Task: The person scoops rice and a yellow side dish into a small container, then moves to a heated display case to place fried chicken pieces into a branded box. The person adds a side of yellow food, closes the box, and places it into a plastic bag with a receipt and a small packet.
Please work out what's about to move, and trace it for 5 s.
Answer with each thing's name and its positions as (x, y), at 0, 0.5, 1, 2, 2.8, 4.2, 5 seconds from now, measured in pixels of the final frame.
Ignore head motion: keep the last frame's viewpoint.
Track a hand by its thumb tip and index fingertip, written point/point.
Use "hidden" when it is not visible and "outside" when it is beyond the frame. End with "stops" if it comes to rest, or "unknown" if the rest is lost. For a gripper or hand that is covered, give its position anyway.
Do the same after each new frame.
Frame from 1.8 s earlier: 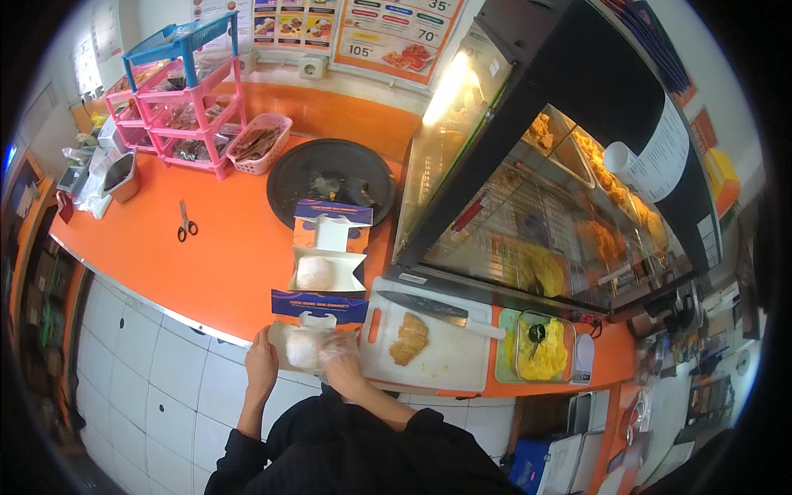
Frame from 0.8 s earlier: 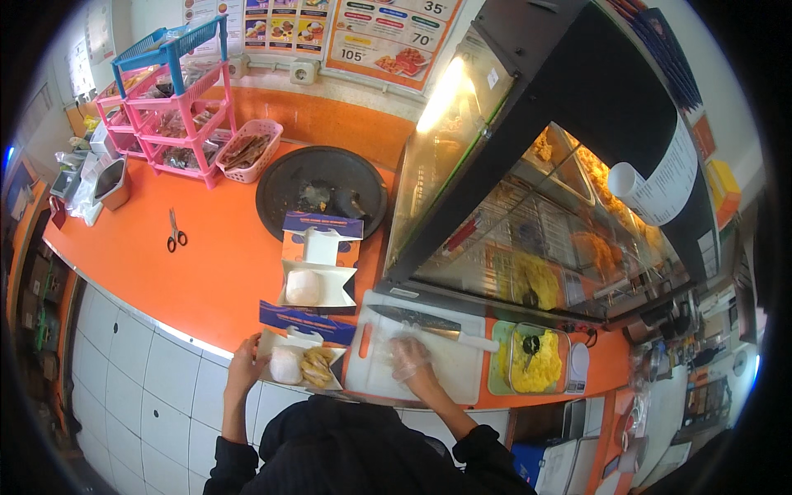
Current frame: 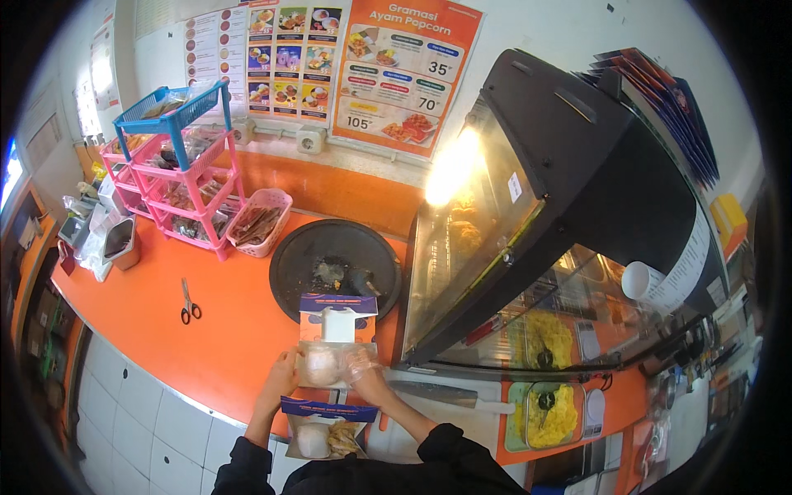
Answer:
black serving scoop: (546, 400) (546, 400) (546, 400) (526, 421) (533, 430) (530, 414) (527, 413)
left hand: (298, 370)/(300, 352) (297, 354)/(305, 350) (279, 355)/(285, 341) (506, 439)/(498, 454) (508, 436)/(500, 448) (508, 439)/(503, 446) (456, 440)/(453, 441)
right hand: (341, 368)/(339, 354) (432, 392)/(408, 374) (583, 432)/(602, 429) (526, 429)/(524, 427) (524, 450)/(522, 448) (525, 421)/(517, 412) (539, 415)/(529, 409)

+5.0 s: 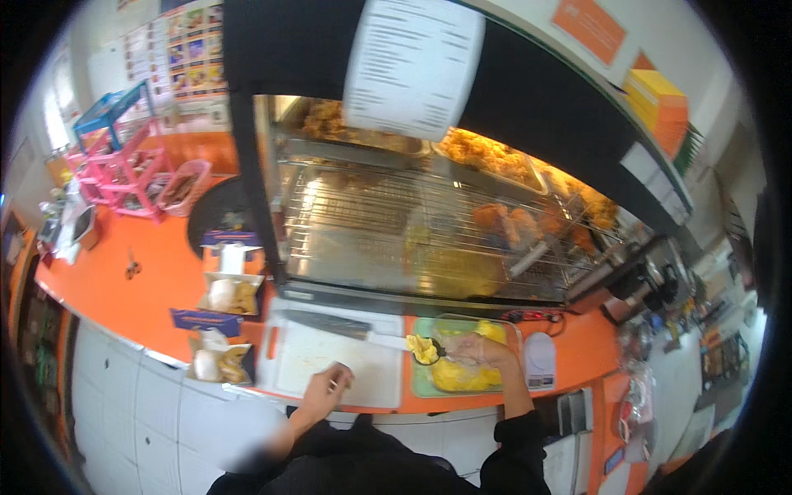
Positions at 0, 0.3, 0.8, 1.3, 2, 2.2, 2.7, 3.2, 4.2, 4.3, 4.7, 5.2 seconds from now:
blue and orange meal box: (217, 350) (217, 350) (223, 347) (230, 345) (233, 345) (236, 344) (219, 341) stops
black serving scoop: (426, 350) (274, 363) (211, 341) (208, 338) (204, 347) (200, 345) (434, 345) (452, 340) (453, 358) (441, 363) (436, 370) (448, 358)
left hand: (343, 376)/(343, 379) (193, 356)/(183, 349) (197, 354)/(199, 345) (200, 349)/(205, 341) (201, 349)/(208, 344) (200, 350)/(208, 346) (194, 343)/(186, 328) (420, 411)/(436, 390) (415, 411)/(432, 389) (415, 411)/(431, 390) (415, 410)/(433, 388) (413, 407)/(427, 384)
right hand: (448, 356)/(440, 349) (305, 368)/(295, 359) (232, 366)/(231, 360) (231, 360)/(230, 353) (221, 368)/(222, 360) (222, 367)/(220, 358) (445, 370)/(436, 369) (461, 359)/(459, 355) (452, 379)/(452, 371) (440, 387)/(441, 380) (442, 389)/(442, 380) (448, 378)/(448, 372)

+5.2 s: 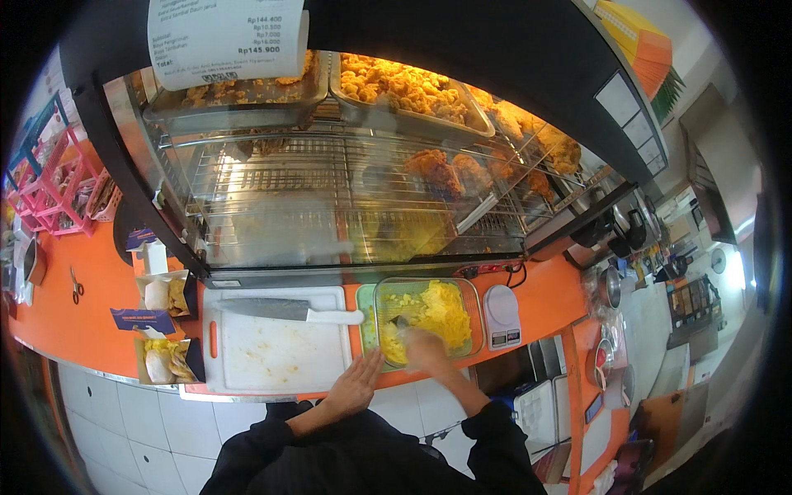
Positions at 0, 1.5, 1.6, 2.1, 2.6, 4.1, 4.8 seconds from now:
blue and orange meal box: (161, 281) (182, 275) (185, 278) (179, 280) (176, 278) (160, 284) (160, 284)
black serving scoop: (400, 324) (150, 270) (143, 264) (161, 294) (157, 298) (406, 306) hidden
left hand: (370, 383)/(380, 357) (150, 300)/(145, 288) (160, 306)/(157, 294) (152, 309)/(156, 299) (153, 310)/(156, 301) (168, 343)/(160, 331) (401, 317)/(397, 277)
right hand: (403, 347)/(402, 339) (179, 278)/(176, 283) (163, 276)/(163, 277) (184, 308)/(178, 298) (183, 307)/(173, 298) (388, 344)/(399, 333) (463, 219)/(489, 209)

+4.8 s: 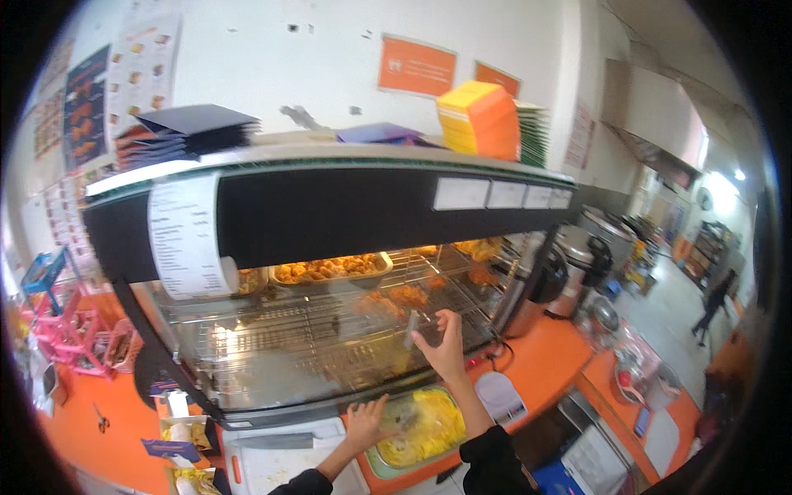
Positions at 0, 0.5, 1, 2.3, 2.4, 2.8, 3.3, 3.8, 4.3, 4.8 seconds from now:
blue and orange meal box: (186, 473) (186, 473) (186, 473) (174, 462) (159, 456) (140, 446) (111, 445) (119, 448) (82, 424) (82, 424)
long paper receipt: (188, 235) (188, 235) (150, 262) hidden hidden (106, 463) (91, 445) (82, 440) stops
sliding glass display door: (365, 322) (415, 310) (418, 301) hidden hidden hidden hidden hidden hidden hidden
left hand: (399, 429)/(385, 398) (184, 323)/(157, 316) (158, 312)/(147, 261) unknown
right hand: (417, 334)/(437, 318) (485, 307)/(501, 311) (527, 288)/(541, 294) (211, 461)/(219, 454) (196, 458)/(203, 452) (175, 452)/(182, 457) (138, 450)/(144, 455) (138, 457)/(147, 465) (110, 393)/(118, 395) (78, 386)/(82, 389)

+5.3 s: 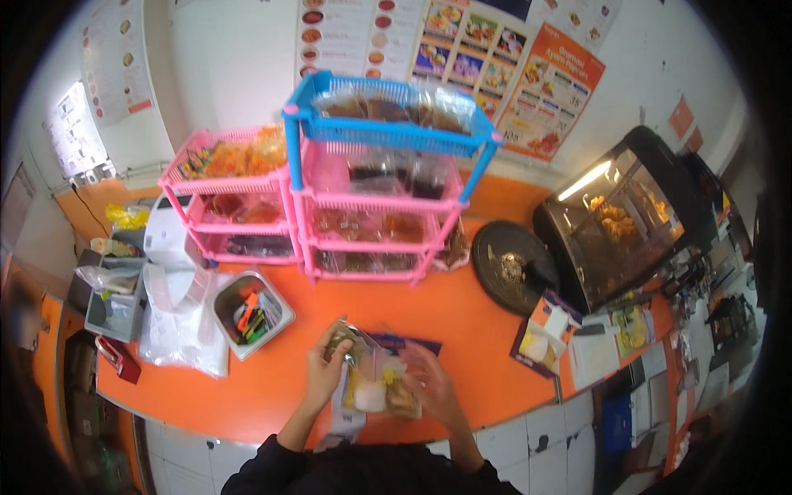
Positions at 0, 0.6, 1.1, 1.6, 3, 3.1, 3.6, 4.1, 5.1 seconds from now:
green sauce packet: (346, 344) (334, 389) (393, 394) (403, 395) (403, 395) (403, 395) (403, 395) (403, 395) hidden
green sauce packet: (346, 344) (405, 398) (535, 347) hidden (543, 360) (543, 360) hidden hidden hidden
dark red sauce packet: hidden hidden hidden hidden (395, 438) (392, 393) (384, 374) (383, 376) hidden
dark red sauce packet: hidden hidden hidden hidden (440, 436) (475, 418) (538, 341) hidden hidden
left hand: (346, 337)/(348, 322) (340, 388)/(337, 375) (399, 421)/(393, 397) (341, 384)/(338, 367) (388, 427)/(393, 424) (379, 395)/(387, 394) (381, 394)/(379, 378) (306, 390)/(305, 376) (282, 389)/(281, 376)
right hand: (410, 370)/(407, 352) (403, 397)/(401, 379) (531, 361)/(534, 353) (516, 299)/(519, 291) (448, 431)/(440, 426) (482, 416)/(473, 412) (532, 353)/(540, 337) (287, 292)/(281, 282) (276, 212)/(280, 197)

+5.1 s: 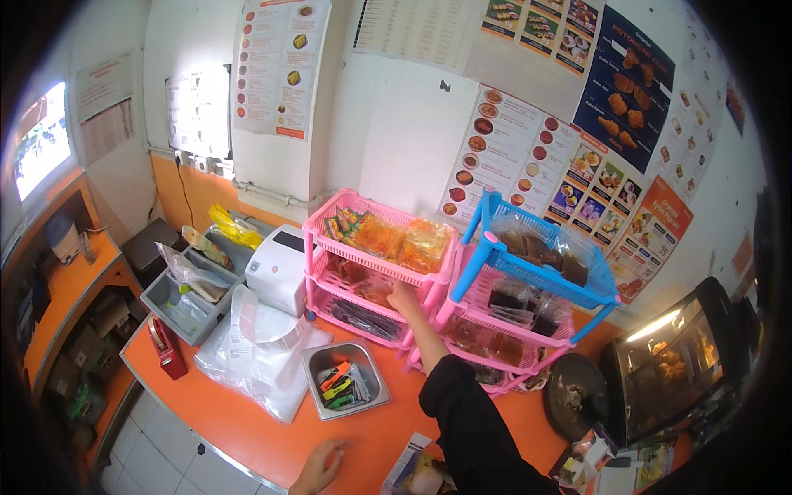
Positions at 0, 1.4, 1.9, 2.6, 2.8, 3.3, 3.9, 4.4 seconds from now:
blue and orange meal box: (423, 476) (423, 476) (423, 476) (423, 476) (440, 466) (482, 471) (505, 469) (505, 469)
long paper receipt: (405, 464) (405, 464) (405, 464) (405, 464) (405, 464) (421, 485) (407, 480) (395, 481)
black-handled scissors: hidden hidden hidden hidden hidden (457, 432) (462, 434) (439, 401)
orange sauce packet: (381, 292) (497, 490) (504, 492) (504, 492) (504, 492) (504, 492) hidden hidden
left hand: (344, 456)/(347, 444) (392, 474)/(393, 464) (386, 474)/(386, 465) (397, 476)/(391, 455) (424, 457)/(411, 430) outside/(400, 471) outside/(406, 478) (390, 493)/(396, 475)
right hand: (385, 296)/(391, 283) (475, 470)/(482, 468) (556, 470)/(566, 470) (555, 467)/(574, 459) (472, 463)/(501, 449) (514, 470)/(540, 444) (475, 449)/(479, 436) (438, 421)/(445, 408)

